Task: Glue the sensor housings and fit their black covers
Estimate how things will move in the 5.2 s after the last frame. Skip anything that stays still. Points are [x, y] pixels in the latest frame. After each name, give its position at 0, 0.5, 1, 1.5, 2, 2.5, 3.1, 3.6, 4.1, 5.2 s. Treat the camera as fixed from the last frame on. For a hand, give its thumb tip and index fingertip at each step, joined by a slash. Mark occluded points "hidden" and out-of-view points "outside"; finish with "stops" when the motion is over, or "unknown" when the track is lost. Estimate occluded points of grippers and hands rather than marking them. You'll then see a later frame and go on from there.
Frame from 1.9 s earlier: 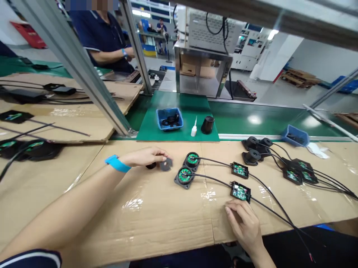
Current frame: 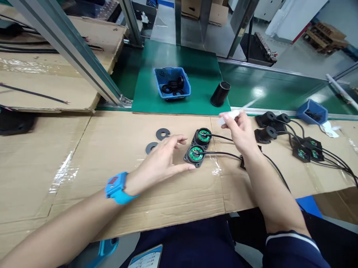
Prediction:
white glue bottle: [226, 119] [237, 138] [240, 145] [240, 159] [236, 164] [235, 164] [234, 164] [234, 164] [233, 165] [244, 134]
black sensor housing with cable and circuit box: [195, 155] [196, 156] [194, 169] [196, 173] [196, 173] [196, 174] [196, 173] [195, 173] [192, 175] [199, 175]
left hand: [195, 165]/[188, 140] [201, 163]/[195, 149] [196, 175]/[196, 159] [197, 176]/[199, 164] [197, 174]/[201, 166] [196, 175]/[202, 166] [197, 174]/[201, 167] [197, 175]/[199, 165] [201, 182]/[194, 163] [208, 145]/[202, 130]
right hand: [222, 114]/[224, 116] [250, 129]/[232, 134] [246, 139]/[241, 143] [244, 157]/[236, 158] [233, 165]/[228, 161] [230, 167]/[226, 161] [231, 164]/[226, 161] [231, 163]/[227, 162] [225, 167]/[227, 161] [255, 116]/[244, 132]

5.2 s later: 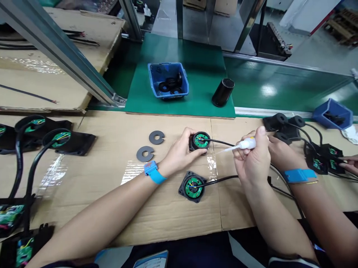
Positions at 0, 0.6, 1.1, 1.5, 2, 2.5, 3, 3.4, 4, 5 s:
white glue bottle: [247, 144] [245, 147] [243, 149] [242, 150] [245, 154] [249, 131] [219, 109] [200, 103] stops
black sensor housing with cable and circuit box: [199, 141] [199, 151] [199, 152] [198, 154] [197, 154] [200, 151] [198, 154] [203, 154] stops
black slotted disc cover: [145, 153] [145, 153] [145, 153] [145, 153] [145, 153] [145, 153] [145, 153] [145, 153] [155, 154] [189, 193]
left hand: [206, 151]/[199, 134] [201, 159]/[203, 148] [201, 160]/[204, 149] [202, 162]/[201, 147] [205, 165]/[200, 146] [202, 162]/[204, 154] [202, 163]/[197, 162] [182, 158]/[179, 148] [161, 163]/[161, 145] [193, 202]/[195, 179]
right hand: [263, 122]/[249, 140] [245, 138]/[240, 147] [240, 142]/[238, 149] [240, 142]/[238, 148] [256, 149]/[255, 150] [260, 125]/[245, 129] [212, 114]/[221, 107] [199, 112]/[206, 94] [217, 183]/[216, 175] [217, 192]/[216, 187]

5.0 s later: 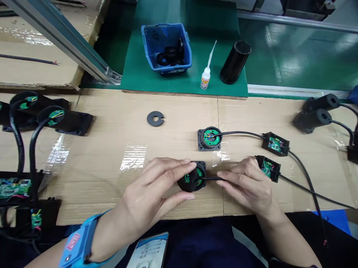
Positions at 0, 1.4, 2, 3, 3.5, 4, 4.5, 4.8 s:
black sensor housing with cable and circuit box: [210, 138] [210, 138] [210, 138] [210, 138] [210, 138] [198, 144] [198, 146] [198, 147]
black slotted disc cover: [156, 118] [156, 118] [156, 117] [203, 133] [196, 137] [197, 142] [199, 147] [197, 148]
left hand: [191, 189]/[194, 164] [198, 195]/[203, 170] [159, 122]/[159, 108] [203, 143]/[208, 121] [198, 147]/[201, 121] [200, 149]/[206, 141] [196, 146]/[203, 140] [200, 150]/[205, 140]
right hand: [220, 179]/[219, 175] [203, 196]/[201, 185] [205, 199]/[201, 185] [205, 188]/[200, 183] [206, 188]/[201, 182] [206, 188]/[201, 183] [212, 178]/[206, 155] [205, 163]/[202, 151]

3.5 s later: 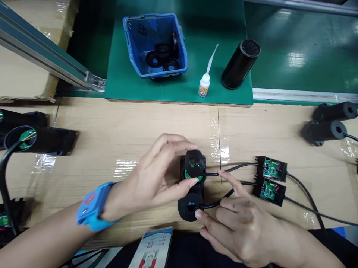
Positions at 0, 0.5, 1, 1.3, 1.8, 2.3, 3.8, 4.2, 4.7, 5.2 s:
black slotted disc cover: [194, 163] [195, 170] [198, 174] [196, 173] [195, 175] [196, 176] [192, 173] [193, 171] stops
left hand: [196, 179]/[200, 150] [198, 192]/[206, 167] [194, 181]/[203, 165] [199, 182]/[204, 165] [205, 161]/[213, 148] [200, 167]/[207, 148] [189, 182]/[197, 158] [195, 178]/[202, 169] [195, 183]/[194, 175] [196, 185]/[193, 175]
right hand: [205, 227]/[199, 216] [206, 228]/[200, 217] [212, 225]/[205, 189] [204, 195]/[201, 179] [206, 191]/[202, 179] [207, 189]/[204, 181] [197, 214]/[203, 179] [193, 230]/[203, 178] [195, 229]/[204, 176] [190, 266]/[188, 231]

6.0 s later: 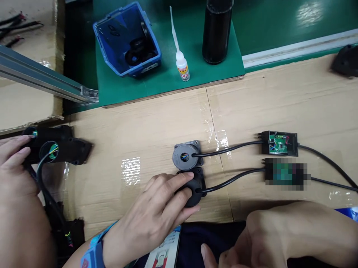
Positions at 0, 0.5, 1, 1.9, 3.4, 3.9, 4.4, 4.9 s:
black sensor housing with cable and circuit box: [191, 187] [191, 189] [190, 189] [278, 102] hidden [285, 94] stops
black sensor housing with cable and circuit box: [186, 156] [186, 156] [189, 155] [307, 79] hidden [314, 74] stops
black slotted disc cover: [190, 191] [191, 193] [189, 192] [288, 96] hidden hidden [298, 87] [298, 87]
black slotted disc cover: [185, 157] [185, 157] [185, 157] [321, 70] hidden hidden [326, 66] [326, 66]
black sensor housing with cable and circuit box: [64, 151] [64, 151] [64, 151] [64, 151] [64, 151] [64, 151] [57, 167] [107, 150]
black sensor housing with cable and circuit box: [63, 134] [63, 134] [63, 134] [63, 134] [63, 134] [99, 114] [89, 121] [94, 151]
left hand: [194, 205]/[190, 198] [195, 208]/[185, 196] [191, 220]/[181, 150] [271, 118]/[308, 53] [42, 234]/[50, 213] [29, 232]/[60, 213] [47, 165]/[40, 142] [73, 175]/[69, 154]
right hand: [199, 263]/[198, 245] [194, 236]/[192, 226] [206, 226]/[203, 204] [339, 104]/[340, 98] outside/[78, 253] outside outside outside

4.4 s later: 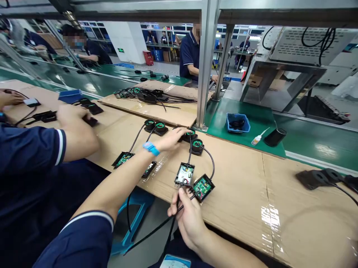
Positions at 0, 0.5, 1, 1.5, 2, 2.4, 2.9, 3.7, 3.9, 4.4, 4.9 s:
white glue bottle: [257, 139] [257, 139] [257, 139] [257, 139] [257, 139] [257, 139] [257, 139] [293, 165] [295, 167] [306, 167] [304, 178]
black sensor housing with cable and circuit box: [197, 147] [201, 153] [204, 155] [234, 164] [242, 168] [251, 163] stops
black sensor housing with cable and circuit box: [190, 136] [187, 149] [195, 167] [232, 176] [237, 181] [246, 180] [246, 180] [246, 180] [246, 180] [246, 179] [246, 186]
left hand: [186, 144]/[190, 135] [184, 154]/[190, 145] [193, 181]/[201, 150] [236, 190]/[228, 159] [244, 196]/[237, 163] [243, 149]/[240, 137] [238, 127]/[237, 123] [229, 150]/[225, 152] [225, 146]/[221, 145] [251, 191]/[247, 172] [244, 191]/[251, 176]
right hand: [181, 188]/[175, 199] [227, 196]/[225, 214] [265, 212]/[267, 226] outside/[349, 214] [323, 215]/[316, 209] [330, 201]/[330, 196] [254, 145]/[258, 138] [286, 161]/[282, 161] [289, 163]/[284, 165] [320, 161]/[305, 168] [307, 171]/[299, 177]

